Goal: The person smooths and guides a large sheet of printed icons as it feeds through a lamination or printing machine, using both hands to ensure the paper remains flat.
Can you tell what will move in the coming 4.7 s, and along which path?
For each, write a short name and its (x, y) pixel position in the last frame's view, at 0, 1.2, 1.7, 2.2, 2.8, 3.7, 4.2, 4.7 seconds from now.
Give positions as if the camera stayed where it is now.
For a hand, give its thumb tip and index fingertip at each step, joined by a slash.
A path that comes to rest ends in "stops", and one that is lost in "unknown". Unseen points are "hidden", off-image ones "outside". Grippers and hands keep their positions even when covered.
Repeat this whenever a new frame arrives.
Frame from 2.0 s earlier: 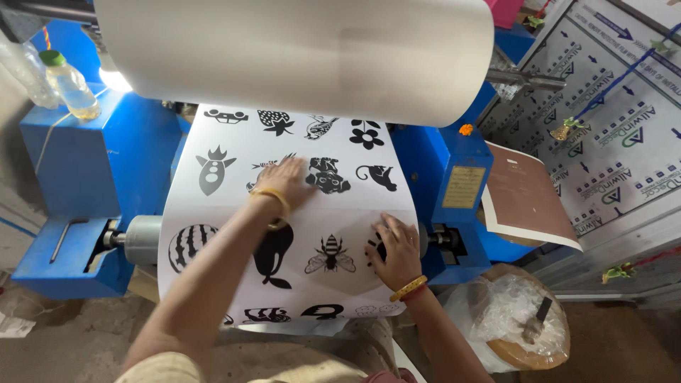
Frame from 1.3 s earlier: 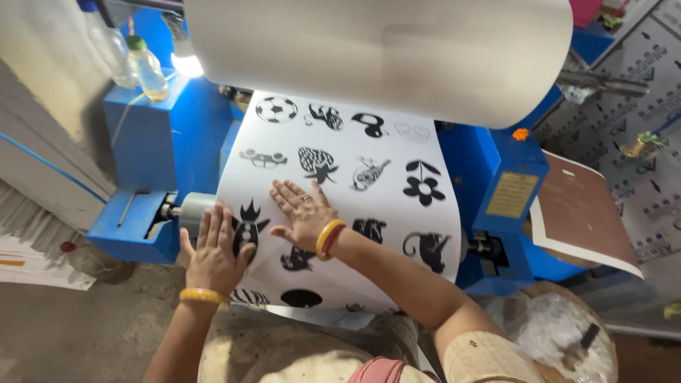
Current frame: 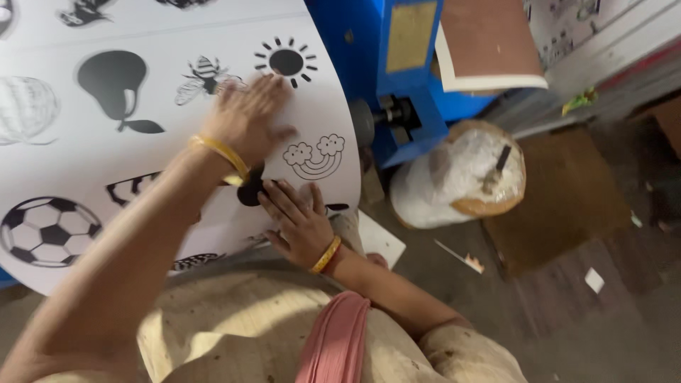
large white sheet printed with black icons: (170, 138) (201, 132) (203, 147) (192, 154) (200, 137) (197, 136) (193, 145) (189, 149)
left hand: (298, 125)/(285, 78) (45, 291)/outside (74, 277)/(8, 258) (280, 183)/(271, 135) (101, 124)/(62, 95) (100, 283)/(41, 266) (152, 208)/(109, 174) (302, 171)/(280, 113)
right hand: (268, 227)/(263, 190) (94, 196)/(73, 142) (263, 65)/(270, 37) (301, 138)/(309, 99) (294, 171)/(302, 125) (167, 114)/(171, 67) (287, 96)/(299, 56) (310, 181)/(322, 140)

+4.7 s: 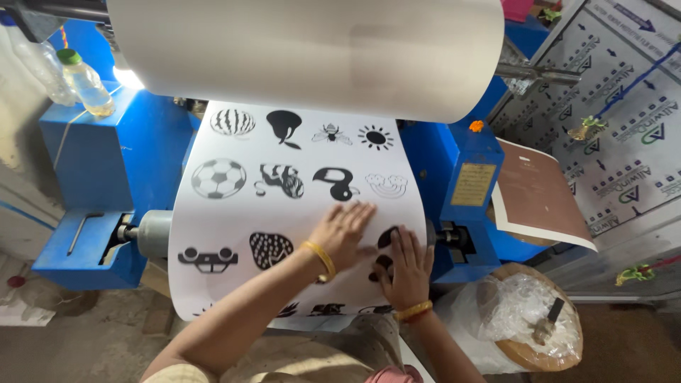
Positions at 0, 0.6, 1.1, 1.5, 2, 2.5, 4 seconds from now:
large white sheet printed with black icons: (298, 213) (306, 208) (311, 205) (308, 204) (304, 216) (301, 214) (313, 218)
left hand: (379, 252)/(373, 204) (229, 231)/(198, 196) (173, 304)/(134, 273) (220, 286)/(191, 250) (201, 301)/(173, 266) (386, 271)/(382, 220) (210, 289)/(189, 255)
right hand: (377, 264)/(397, 233) (372, 228)/(385, 199) (375, 170)/(387, 155) (235, 257)/(224, 215) (350, 168)/(361, 150) (391, 239)/(398, 224) (377, 183)/(390, 159)

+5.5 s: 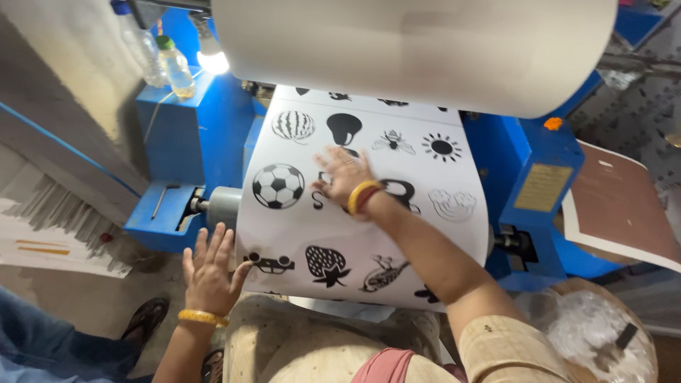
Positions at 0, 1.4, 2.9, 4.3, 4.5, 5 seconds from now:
left hand: (249, 263)/(228, 232) (315, 174)/(299, 150) (430, 258)/(436, 216) (229, 277)/(209, 249) (252, 266)/(238, 237) (428, 256)/(434, 216)
right hand: (311, 183)/(316, 154) (418, 266)/(437, 231) (448, 252)/(467, 221) (378, 163)/(387, 144) (436, 168)/(446, 151) (452, 240)/(473, 216)

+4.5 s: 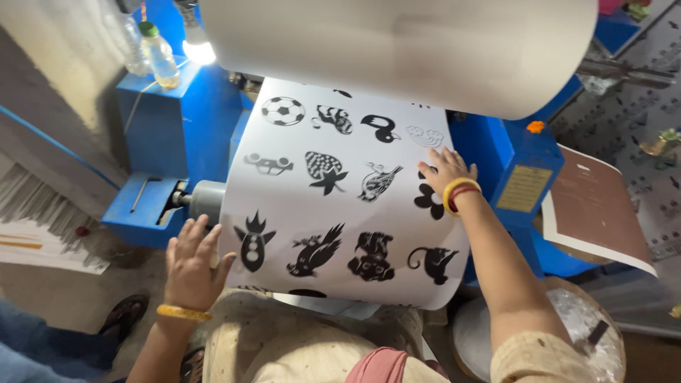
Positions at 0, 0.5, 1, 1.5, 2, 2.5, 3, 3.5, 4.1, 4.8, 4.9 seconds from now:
left hand: (232, 255)/(218, 225) (408, 250)/(415, 211) (309, 158)/(298, 138) (262, 230)/(241, 195) (243, 266)/(229, 237) (342, 237)/(340, 207) (371, 201)/(368, 169) (271, 216)/(255, 180) (245, 271)/(236, 249) (380, 249)/(384, 217) (407, 251)/(412, 218)
right hand: (420, 165)/(431, 149) (432, 236)/(454, 213) (416, 268)/(436, 242) (297, 253)/(293, 212) (348, 171)/(355, 148) (425, 226)/(442, 200) (424, 276)/(440, 250) (354, 235)/(363, 200) (340, 166)/(348, 143) (429, 250)/(449, 224) (425, 268)/(447, 241)

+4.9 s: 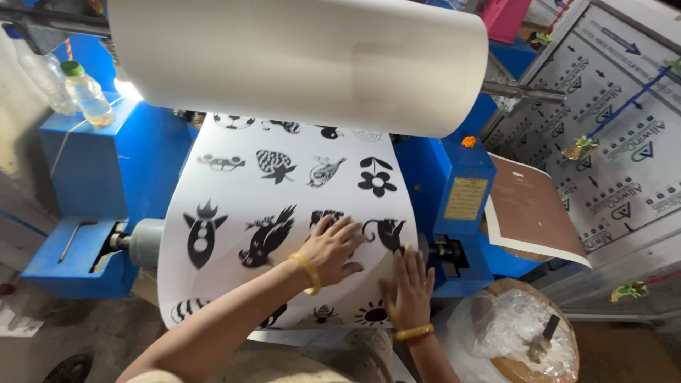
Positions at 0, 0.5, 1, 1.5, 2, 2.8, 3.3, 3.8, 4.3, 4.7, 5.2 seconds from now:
left hand: (362, 268)/(364, 235) (260, 175)/(249, 160) (203, 263)/(178, 234) (175, 315)/(155, 289) (263, 270)/(255, 238) (274, 206)/(268, 185) (189, 290)/(164, 257) (176, 312)/(152, 281) (298, 276)/(294, 238) (376, 259)/(379, 222) (219, 185)/(207, 165)
right hand: (383, 281)/(400, 251) (379, 299)/(396, 269) (280, 279)/(276, 236) (255, 209)/(260, 183) (381, 213)/(391, 192) (381, 285)/(393, 258) (244, 275)/(235, 238) (284, 185)/(290, 166) (386, 241)/(400, 216) (371, 310)/(386, 275) (342, 305)/(354, 263)

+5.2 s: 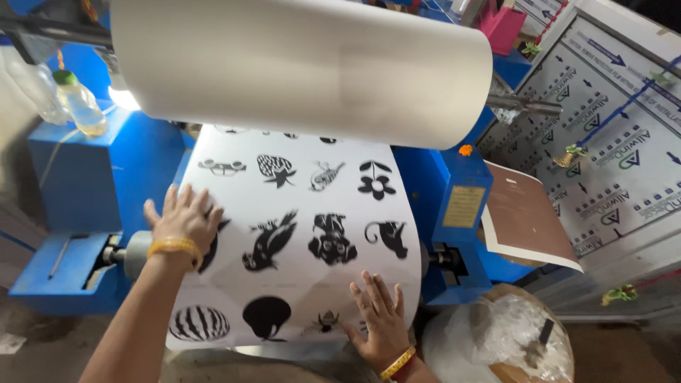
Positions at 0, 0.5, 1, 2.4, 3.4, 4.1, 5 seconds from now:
large white sheet printed with black icons: (296, 236) (294, 255) (297, 248) (299, 252) (297, 246) (288, 252) (295, 241)
left hand: (219, 209)/(206, 189) (191, 341)/(166, 308) (163, 368)/(139, 340) (235, 232)/(214, 207) (188, 339)/(168, 304) (374, 268)/(375, 229) (182, 325)/(159, 292)
right hand: (344, 325)/(354, 283) (236, 320)/(229, 268) (270, 206)/(279, 185) (355, 325)/(361, 292) (336, 209)/(344, 191) (370, 327)/(383, 292) (252, 298)/(246, 253)

